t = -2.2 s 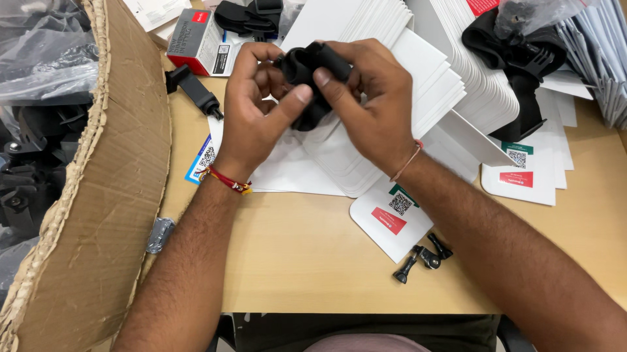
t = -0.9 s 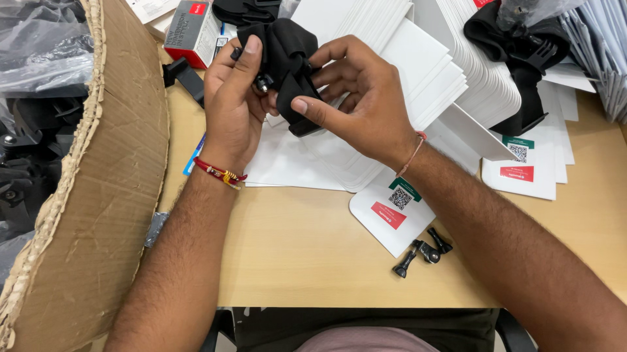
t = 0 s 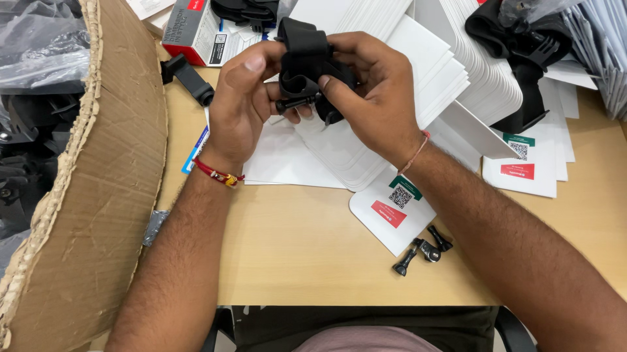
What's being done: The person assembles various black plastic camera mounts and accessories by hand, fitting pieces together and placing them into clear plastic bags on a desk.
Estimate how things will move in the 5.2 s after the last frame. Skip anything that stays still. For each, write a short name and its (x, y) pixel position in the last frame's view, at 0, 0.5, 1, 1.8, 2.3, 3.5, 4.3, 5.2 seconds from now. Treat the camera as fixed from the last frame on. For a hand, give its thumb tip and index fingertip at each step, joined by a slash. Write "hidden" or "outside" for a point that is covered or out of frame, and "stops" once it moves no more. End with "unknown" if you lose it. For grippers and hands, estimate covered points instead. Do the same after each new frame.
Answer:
black head strap with camera mount: (309, 70) (300, 70) (305, 69) (302, 74) (307, 64) (322, 86) (303, 92) (287, 60)
left hand: (259, 61)/(294, 61) (281, 54)/(287, 60) (299, 70)/(289, 51) (316, 89)/(299, 56) (321, 94)/(307, 55) (303, 94)/(317, 81) (293, 69)/(302, 59) (285, 57)/(270, 26)
right hand: (326, 81)/(319, 47) (314, 94)/(309, 57) (318, 88)/(331, 50) (324, 100)/(302, 69) (314, 92)/(333, 43) (341, 66)/outside (311, 108)/(307, 110) (311, 94)/(323, 79)

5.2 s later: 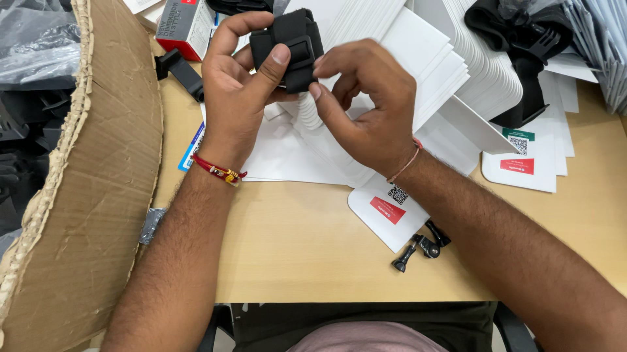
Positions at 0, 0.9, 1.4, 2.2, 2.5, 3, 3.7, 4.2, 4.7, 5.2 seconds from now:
black head strap with camera mount: (288, 53) (308, 46) (293, 76) (78, 119) outside outside stops
small clear plastic bag of black parts: (533, 7) (533, 7) (533, 7) (533, 7) (533, 7) (533, 7) outside outside (354, 63) (299, 71)
black head strap with wavy grip pattern: (524, 43) (524, 43) (524, 43) (524, 43) (524, 43) (524, 43) (524, 43) (524, 43) (449, 40) (440, 50)
left hand: (286, 50)/(269, 18) (298, 69)/(295, 49) (330, 127)/(311, 92) (325, 127)/(297, 105) (328, 129)/(296, 103) (313, 109)/(287, 71) (323, 121)/(296, 102) (324, 124)/(296, 105) (328, 124)/(299, 83) (309, 102)/(296, 35)
right hand: (312, 88)/(324, 73) (308, 86)/(336, 44) (311, 104)/(325, 66) outside (52, 150)/(30, 151) (199, 109)/(187, 94) (443, 22)/outside (464, 23)/outside (342, 70)/(335, 62) (349, 102)/(335, 50)

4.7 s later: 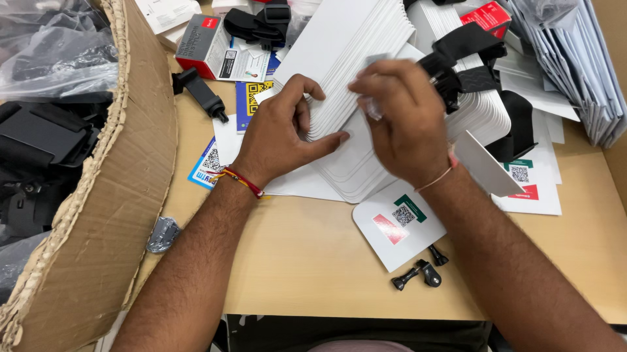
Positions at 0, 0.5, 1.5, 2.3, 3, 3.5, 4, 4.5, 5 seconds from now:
small clear plastic bag of black parts: (370, 88) (319, 92) (325, 93) (341, 102) (335, 103) (327, 106) (333, 105) (332, 104) (311, 95)
left hand: (342, 141)/(318, 103) (327, 120)/(320, 60) (311, 83)/(307, 72) (313, 93)/(299, 53) (328, 105)/(321, 87) (323, 106)/(326, 96) (322, 102)/(322, 104) (326, 102)/(315, 73) (318, 94)/(303, 67)
right hand: (360, 94)/(356, 87) (364, 122)/(356, 77) (340, 115)/(349, 92) (341, 117)/(351, 93) (339, 120)/(350, 92) (332, 125)/(335, 106) (334, 121)/(334, 103) (329, 127)/(341, 83) (334, 129)/(326, 108)

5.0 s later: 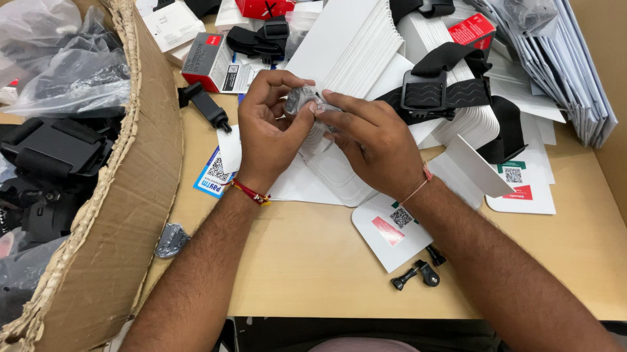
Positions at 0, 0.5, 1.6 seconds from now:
small clear plastic bag of black parts: (308, 106) (265, 118) hidden
left hand: (314, 104)/(299, 81) (304, 103)/(294, 88) (314, 115)/(313, 108)
right hand: (331, 137)/(322, 117) (289, 154)/(287, 136) (377, 139)/(376, 115)

